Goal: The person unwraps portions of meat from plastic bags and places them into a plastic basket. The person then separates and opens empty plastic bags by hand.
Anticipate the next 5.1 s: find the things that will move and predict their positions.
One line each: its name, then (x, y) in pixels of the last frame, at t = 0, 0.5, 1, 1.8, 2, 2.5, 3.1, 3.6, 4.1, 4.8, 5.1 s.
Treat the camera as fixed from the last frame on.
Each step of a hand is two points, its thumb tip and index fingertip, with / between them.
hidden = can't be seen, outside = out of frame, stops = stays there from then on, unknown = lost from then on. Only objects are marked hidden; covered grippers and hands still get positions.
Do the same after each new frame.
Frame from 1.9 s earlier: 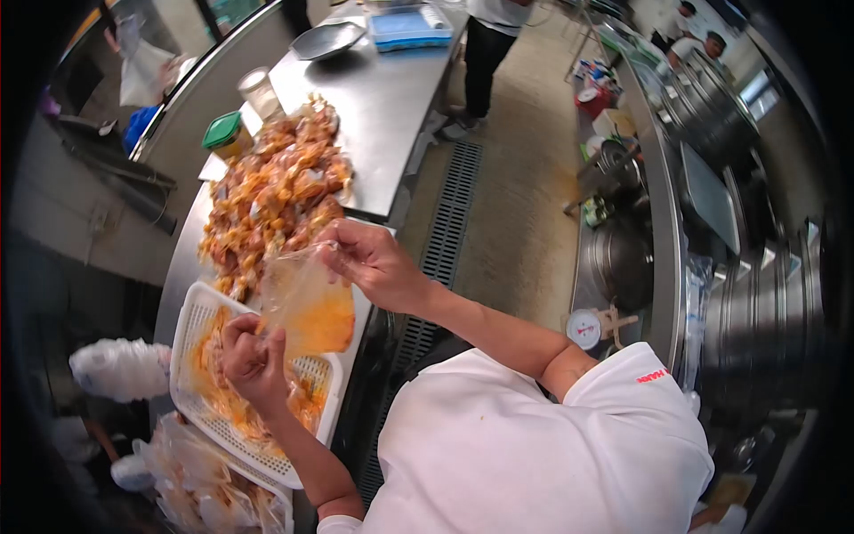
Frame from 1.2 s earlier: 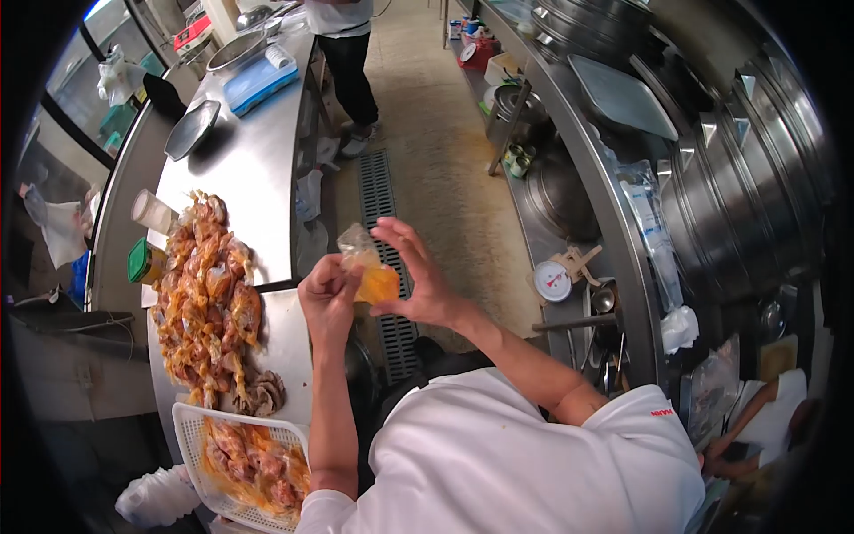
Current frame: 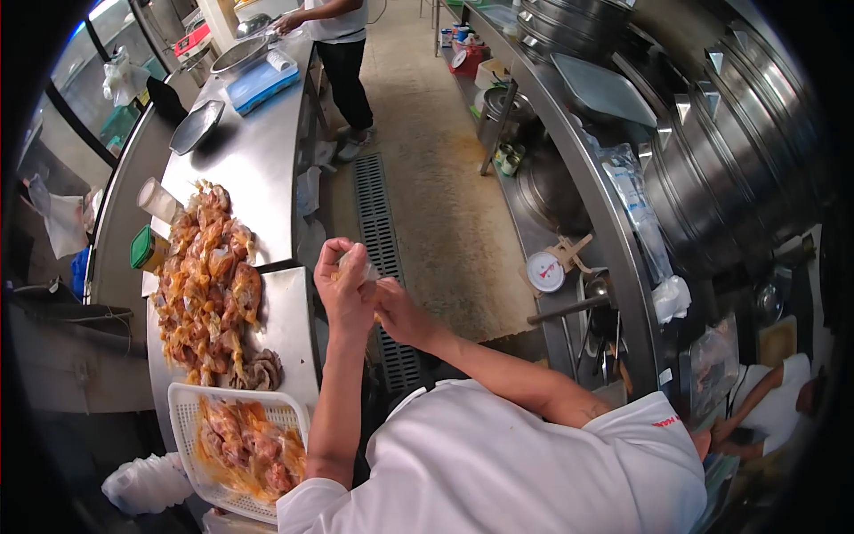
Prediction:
clear plastic bag of marinated meat: (372, 283) (299, 333) (271, 348) (233, 426) (222, 439) (219, 447) (224, 424) hidden hidden hidden hidden
clear plastic bag of marinated meat: hidden hidden hidden hidden hidden hidden hidden (204, 449) (198, 433) (218, 461) (213, 456)
left hand: (361, 247)/(349, 249) (251, 307)/(243, 309) (255, 355)/(235, 337) (225, 443)/(217, 435) (232, 439)/(204, 448) (224, 456)/(218, 457) (212, 422)/(218, 430) (211, 455)/(203, 459) (199, 438)/(197, 448) (223, 474)/(220, 487) (212, 476)/(211, 483)
right hand: (373, 304)/(367, 293) (300, 349)/(296, 337) (278, 347)/(278, 345) (223, 429)/(233, 421) (215, 430)/(213, 431) (221, 447)/(225, 453) (225, 426)/(215, 419) (183, 347)/(160, 327) (207, 381)/(188, 373) (190, 440)/(188, 443) (176, 419)/(176, 418)

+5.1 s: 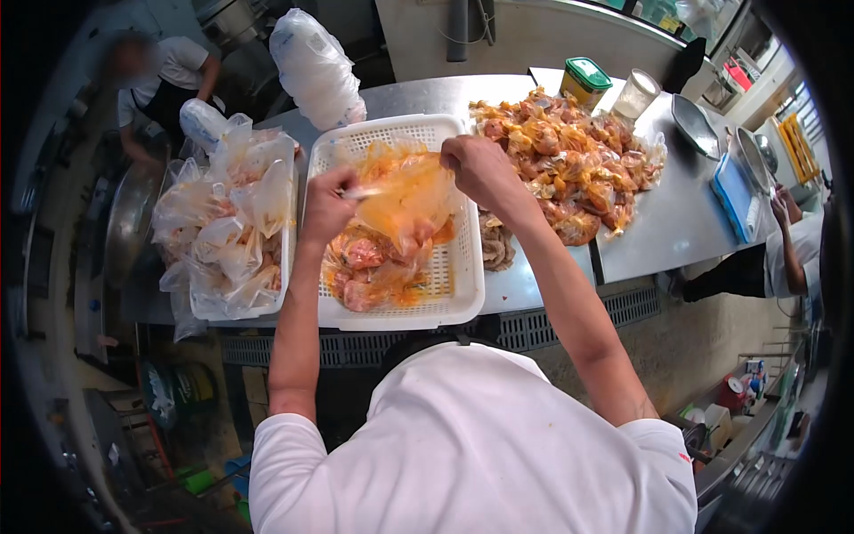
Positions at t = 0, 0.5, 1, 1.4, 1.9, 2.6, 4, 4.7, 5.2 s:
clear plastic bag of marinated meat: (403, 207) (418, 190) (403, 204) (400, 202) (405, 196) (420, 207) hidden hidden hidden
clear plastic bag of marinated meat: hidden hidden hidden hidden hidden hidden (428, 160) (403, 167) (425, 188)
left hand: (368, 196)/(359, 195) (420, 169)/(418, 168) (400, 200)/(402, 167) (406, 234)/(411, 235) (404, 209)/(385, 171) (406, 213)/(400, 207) (416, 139)/(414, 138) (357, 160)/(348, 165) (429, 164)/(424, 149)
right hand: (449, 159)/(450, 158) (406, 197)/(417, 166) (415, 220)/(409, 213) (414, 201)/(412, 194) (414, 194)/(404, 182) (419, 217)/(414, 214) (469, 168)/(466, 132) (447, 127)/(448, 121) (427, 195)/(432, 154)

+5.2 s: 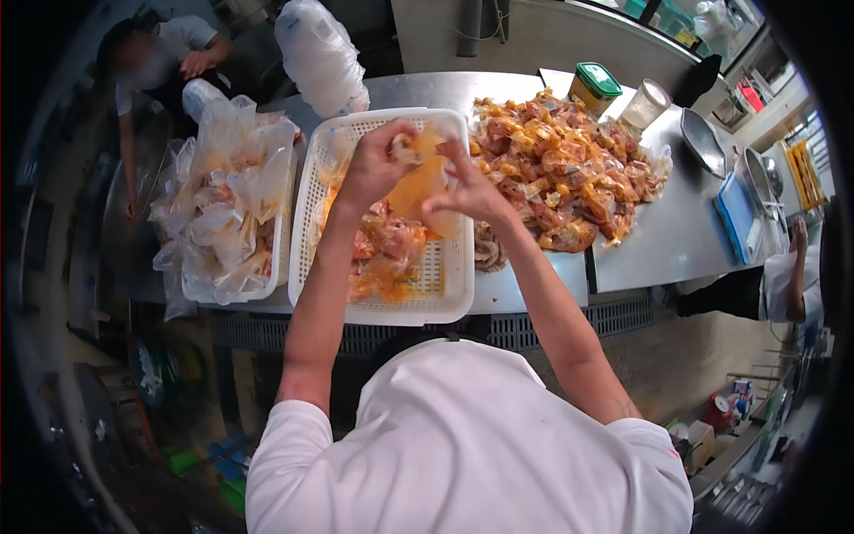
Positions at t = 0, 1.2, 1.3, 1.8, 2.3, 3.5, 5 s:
clear plastic bag of marinated meat: (419, 184) (407, 215) (396, 223) (399, 206) (377, 196) (467, 183) hidden
left hand: (425, 160)/(421, 145) (411, 231)/(422, 187) (392, 234)/(397, 206) (414, 238)/(414, 242) (379, 214)/(373, 178) (436, 213)/(430, 213) (408, 276)/(400, 271)
right hand: (421, 192)/(430, 150) (394, 230)/(391, 223) (398, 235)/(394, 223) (377, 197)/(372, 193) (387, 192)/(381, 184) (493, 177)/(493, 165) (557, 191)/(560, 157)

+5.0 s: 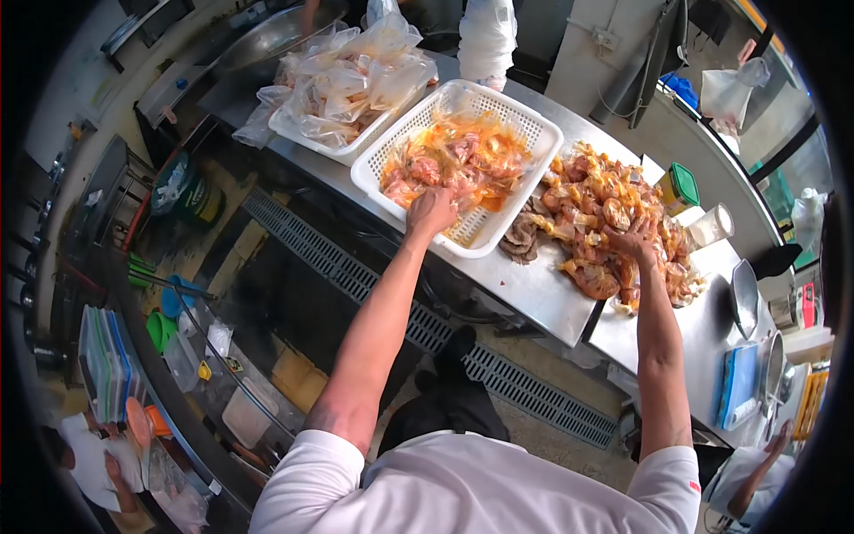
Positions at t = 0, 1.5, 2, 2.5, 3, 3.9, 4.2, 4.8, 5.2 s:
clear plastic bag of marinated meat: hidden hidden hidden (471, 132) (473, 118) (478, 108) (482, 131) (456, 126) (472, 120)
left hand: (454, 204)/(449, 199) (463, 122)/(458, 119) (474, 121)/(466, 118) (464, 119)/(458, 117) (482, 97)/(484, 83) (475, 81)/(462, 77) (472, 133)/(485, 118) (461, 135)/(467, 133) (473, 132)/(474, 108)
right hand: (603, 238)/(620, 217) (605, 248)/(633, 214) (503, 143)/(506, 125) (473, 162)/(463, 146) (493, 120)/(495, 102) (478, 138)/(475, 123) (469, 135)/(468, 135) (462, 124)/(456, 113) (475, 126)/(474, 118)

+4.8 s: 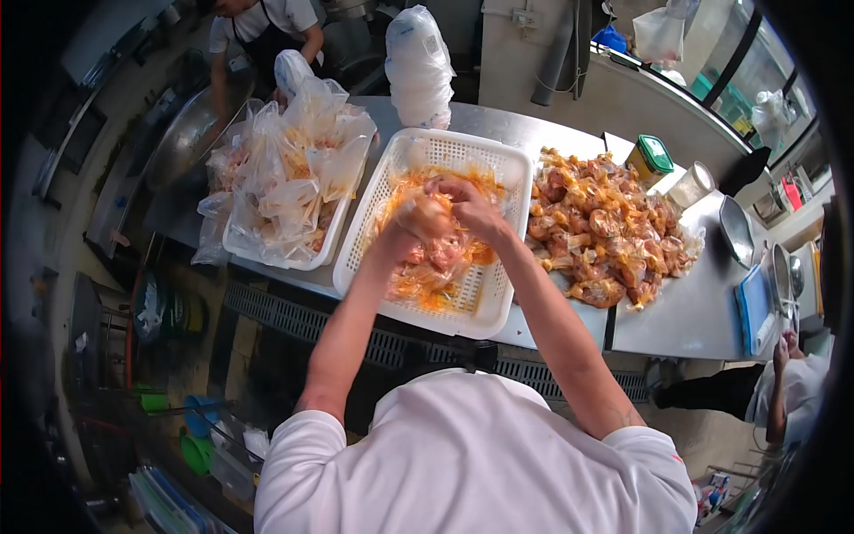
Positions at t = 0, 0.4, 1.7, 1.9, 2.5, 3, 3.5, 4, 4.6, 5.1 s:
clear plastic bag of marinated meat: (430, 211) (443, 195) (432, 220) (430, 229) (442, 196) (447, 203) (472, 218) (602, 214) hidden hidden
left hand: (438, 218)/(443, 213) (450, 211)/(442, 183) (432, 217)/(428, 201) (420, 236)/(410, 231) (445, 207)/(441, 181) (438, 203)/(430, 201) (472, 216)/(464, 211) (402, 193)/(403, 186) (475, 184)/(466, 176) (426, 179)/(405, 175)
right hand: (437, 207)/(426, 197) (447, 198)/(443, 188) (430, 234)/(434, 230) (441, 220)/(445, 213) (448, 203)/(444, 201) (451, 205)/(446, 202) (470, 227)/(477, 218) (606, 201)/(609, 191) (470, 197)/(468, 171) (503, 195)/(512, 185)

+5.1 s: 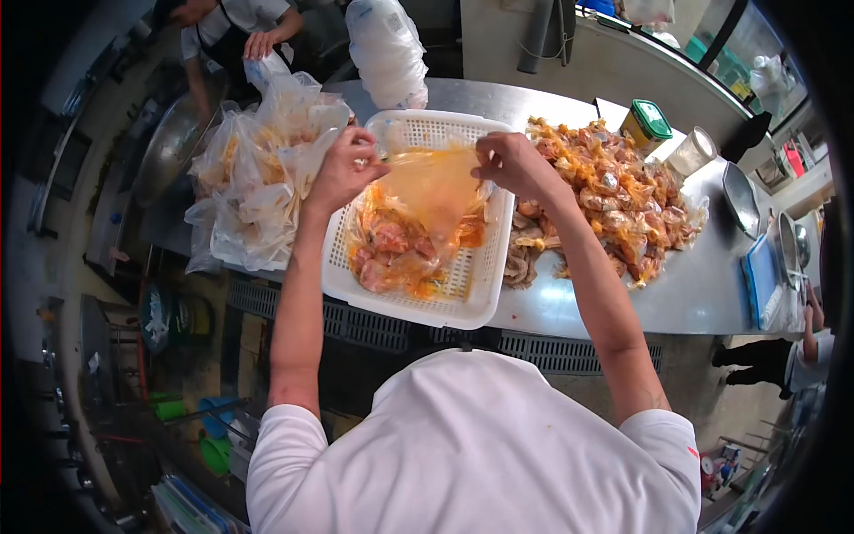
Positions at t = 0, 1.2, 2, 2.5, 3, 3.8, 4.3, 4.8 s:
clear plastic bag of marinated meat: (435, 194) (415, 210) (426, 189) (452, 194) (518, 182) hidden hidden hidden
clear plastic bag of marinated meat: hidden hidden hidden hidden hidden (413, 205) (423, 194) (433, 192)
left hand: (393, 169)/(371, 168) (390, 214)/(396, 206) (427, 200)/(416, 167) (438, 189)/(438, 182) (487, 196)/(484, 189) (406, 173)/(395, 172) (412, 195)/(395, 183) (440, 185)/(429, 172)
right hand: (479, 177)/(489, 166) (440, 212)/(440, 198) (428, 186)/(422, 179) (448, 199)/(442, 202) (536, 183)/(538, 176) (409, 190)/(411, 166) (422, 158)/(429, 157) (430, 170)/(435, 143)

